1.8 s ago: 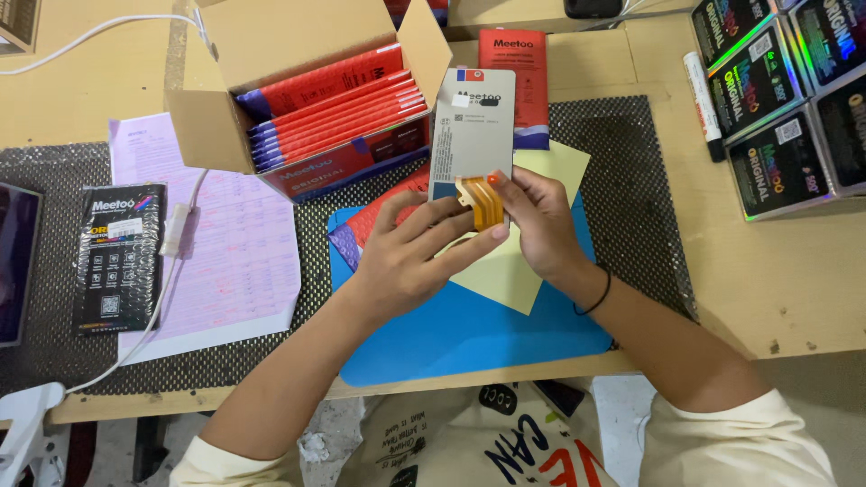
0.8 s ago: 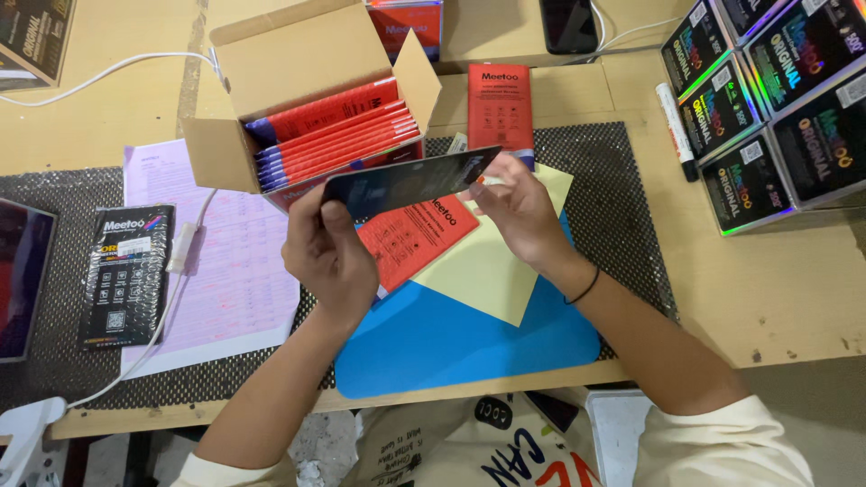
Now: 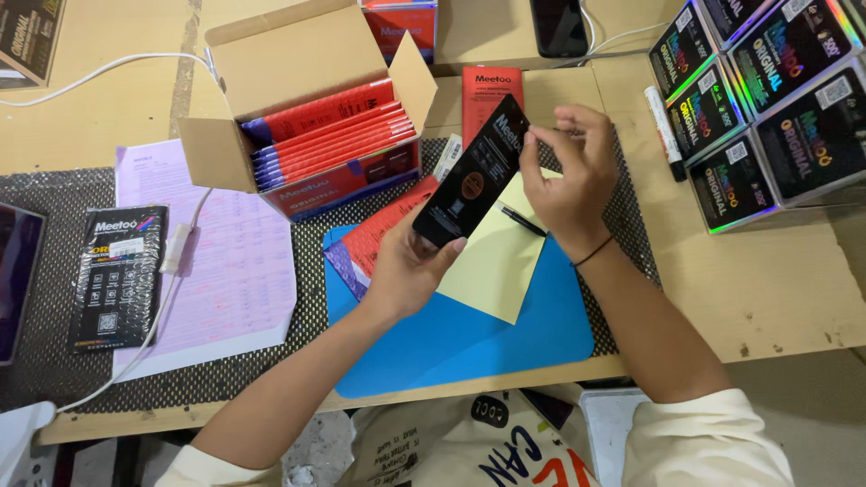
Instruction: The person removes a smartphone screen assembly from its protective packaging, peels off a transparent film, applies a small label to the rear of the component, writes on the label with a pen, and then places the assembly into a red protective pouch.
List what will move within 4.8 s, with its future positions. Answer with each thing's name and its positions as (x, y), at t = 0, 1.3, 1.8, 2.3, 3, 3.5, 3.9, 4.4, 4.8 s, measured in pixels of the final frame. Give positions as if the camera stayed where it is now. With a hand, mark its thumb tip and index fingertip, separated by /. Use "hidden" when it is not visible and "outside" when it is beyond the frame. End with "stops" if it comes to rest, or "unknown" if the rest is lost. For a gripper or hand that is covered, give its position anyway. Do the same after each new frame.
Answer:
phone screen assembly with orange flex cable: (472, 173) (440, 112) (448, 111) (446, 110) (470, 207) (474, 219) (465, 224) (459, 221) (480, 191)
transparent printed protective film: (472, 173) (480, 199) (468, 214) (462, 199) (488, 199) (483, 203) (465, 203) (455, 203) (489, 192)
left hand: (466, 238)/(459, 200) (415, 219)/(380, 143) (420, 227)/(387, 156) (417, 219)/(369, 127) (442, 251)/(447, 187) (422, 227)/(436, 184) (393, 192)/(423, 176) (378, 182)/(413, 186) (412, 201)/(441, 184)
right hand: (533, 127)/(533, 130) (576, 164)/(564, 167) (567, 197)/(563, 194) (557, 193)/(554, 188) (563, 145)/(566, 163) (573, 150)/(573, 168) (564, 163)/(567, 184) (556, 174)/(556, 189) (581, 144)/(569, 155)

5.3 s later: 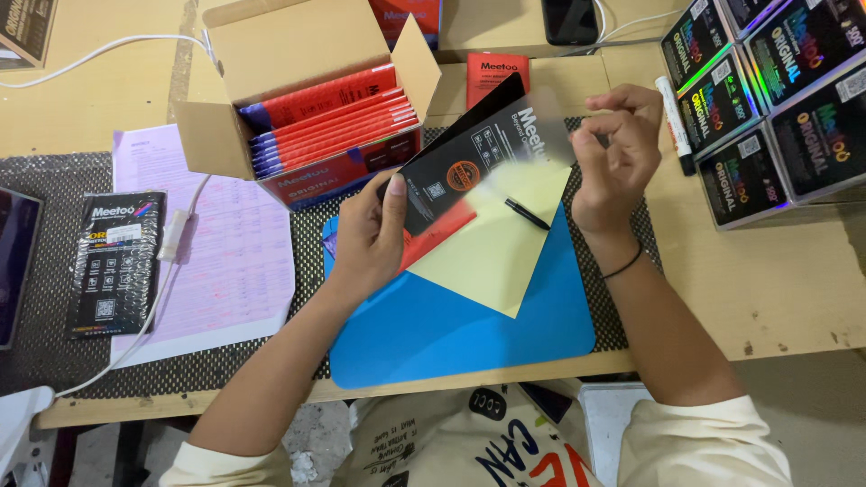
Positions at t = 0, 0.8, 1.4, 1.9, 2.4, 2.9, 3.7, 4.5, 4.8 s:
phone screen assembly with orange flex cable: (460, 152) (455, 136) (461, 147) (491, 200) (485, 213) (457, 163) (415, 145) (504, 129) (496, 124)
transparent printed protective film: (484, 162) (455, 136) (461, 147) (491, 200) hidden hidden hidden hidden hidden
left hand: (400, 187)/(422, 184) (386, 192)/(418, 164) (392, 196)/(421, 176) (399, 182)/(435, 191) (427, 223)/(478, 224) (461, 235)/(457, 189) (429, 202)/(397, 137) (473, 254)/(471, 216) (461, 238)/(478, 246)
right hand: (585, 130)/(577, 143) (445, 246)/(422, 193) (524, 145)/(565, 63) (516, 170)/(541, 165) (497, 194)/(515, 168) (469, 201)/(480, 187) (469, 293)/(455, 269) (490, 200)/(487, 202) (495, 187)/(486, 192)

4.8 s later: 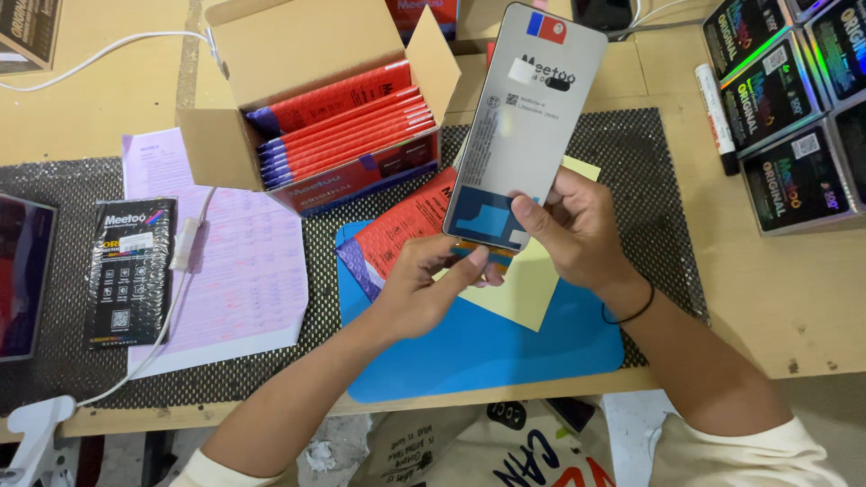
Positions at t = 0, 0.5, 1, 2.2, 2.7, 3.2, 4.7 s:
phone screen assembly with orange flex cable: (525, 130) (517, 135) (555, 125) (552, 115) (521, 118) (484, 181) (467, 153)
left hand: (485, 255)/(503, 262) (483, 266)/(503, 274) (504, 274)/(511, 257) (516, 326)/(525, 306) (493, 268)/(501, 264) (490, 263)/(519, 280) (419, 202)/(440, 184)
right hand: (522, 198)/(512, 202) (514, 202)/(504, 208) (531, 198)/(531, 214) (567, 135)/(553, 123) (519, 169)/(518, 189) (522, 209)/(504, 223) (460, 260)/(463, 267)

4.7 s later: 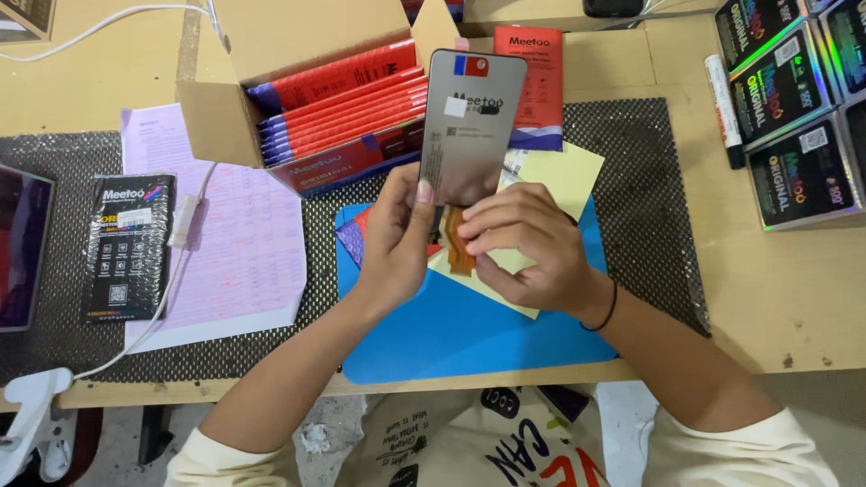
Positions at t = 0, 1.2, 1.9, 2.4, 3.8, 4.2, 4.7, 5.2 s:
phone screen assembly with orange flex cable: (471, 135) (416, 135) (384, 120) (393, 119) (459, 157) (476, 175) (469, 212) (414, 174)
black and clear pen: (607, 212) (607, 212) (607, 212) (607, 212) (607, 212) (607, 212) (607, 212) (585, 217)
small white barcode label: hidden hidden hidden hidden (494, 184) (471, 187) (471, 217) (413, 177)
left hand: (421, 185)/(443, 167) (413, 186)/(404, 162) (406, 185)/(374, 152) (406, 183)/(382, 157) (464, 209)/(441, 178) (478, 225)/(461, 200) (452, 201)/(468, 178) (416, 175)/(412, 151)
right hand: (461, 245)/(463, 251) (511, 176)/(515, 175) (481, 188)/(481, 173) (466, 186)/(472, 174) (501, 175)/(511, 163) (486, 178)/(529, 156) (486, 206)/(491, 210) (587, 223)/(594, 216)

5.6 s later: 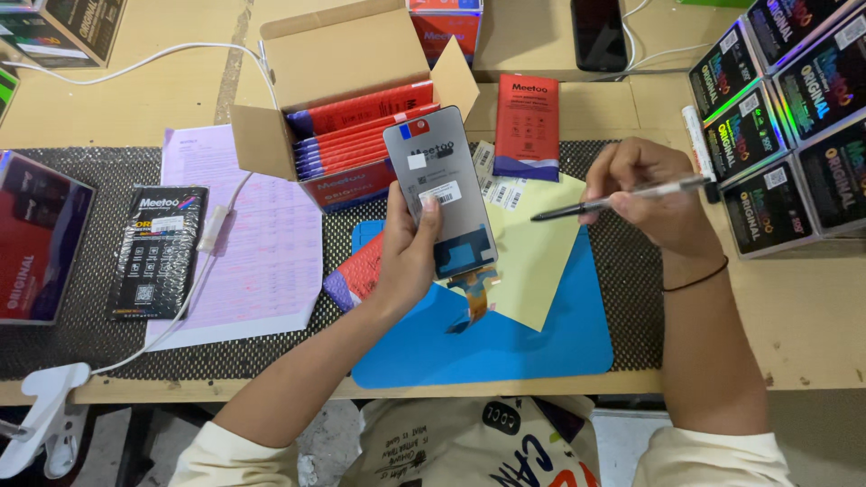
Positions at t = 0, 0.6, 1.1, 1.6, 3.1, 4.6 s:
phone screen assembly with orange flex cable: (441, 193) (467, 206) (471, 221) (467, 218) (466, 215) (552, 180)
red Meetoo bubble pouch: (371, 268) (371, 268) (371, 268) (371, 268) (371, 268) (424, 254)
black and clear pen: (622, 198) (560, 245) (567, 259) (564, 257) (557, 260) (582, 220)
small white barcode label: (440, 195) (468, 213) (475, 232) (472, 229) (471, 231) (551, 177)
left hand: (432, 202)/(430, 171) (479, 226)/(465, 197) (485, 241)/(471, 218) (484, 241)/(465, 206) (482, 246)/(458, 204) (471, 254)/(408, 214)
right hand: (602, 198)/(624, 198) (488, 232)/(506, 227) (502, 217)/(525, 247) (505, 212)/(529, 249) (513, 216)/(533, 251) (594, 141)/(602, 114)

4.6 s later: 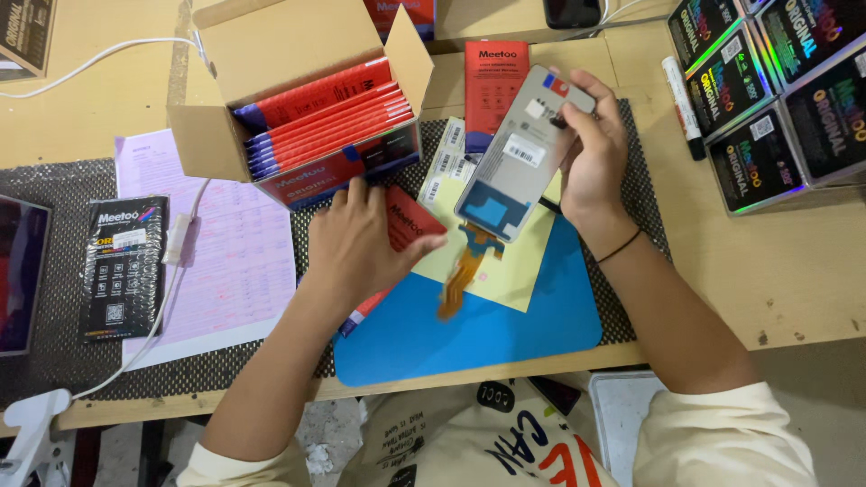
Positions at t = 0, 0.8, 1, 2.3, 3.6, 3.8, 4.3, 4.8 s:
phone screen assembly with orange flex cable: (525, 153) (497, 127) (449, 157) hidden hidden hidden hidden hidden
red Meetoo bubble pouch: (395, 246) (390, 216) (386, 212) (303, 110) (311, 94) stops
red Meetoo bubble pouch: (494, 92) (494, 92) (494, 92) (498, 96) (387, 204) (411, 208) (400, 212) (389, 241)
small white barcode label: (524, 150) (498, 136) hidden hidden hidden hidden hidden hidden
left hand: (446, 240)/(378, 204) (456, 229)/(405, 150) (453, 223)/(400, 151) (320, 130)/(313, 118) (443, 244)/(360, 148) (457, 222)/(430, 160) (449, 228)/(455, 170) (461, 241)/(451, 171)
right hand: (565, 107)/(572, 76) (560, 111)/(573, 82) (485, 165)/(477, 139) (503, 136)/(535, 121) (419, 292)/(413, 234) (501, 259)/(489, 200) (466, 201)/(453, 201) (587, 93)/(564, 96)

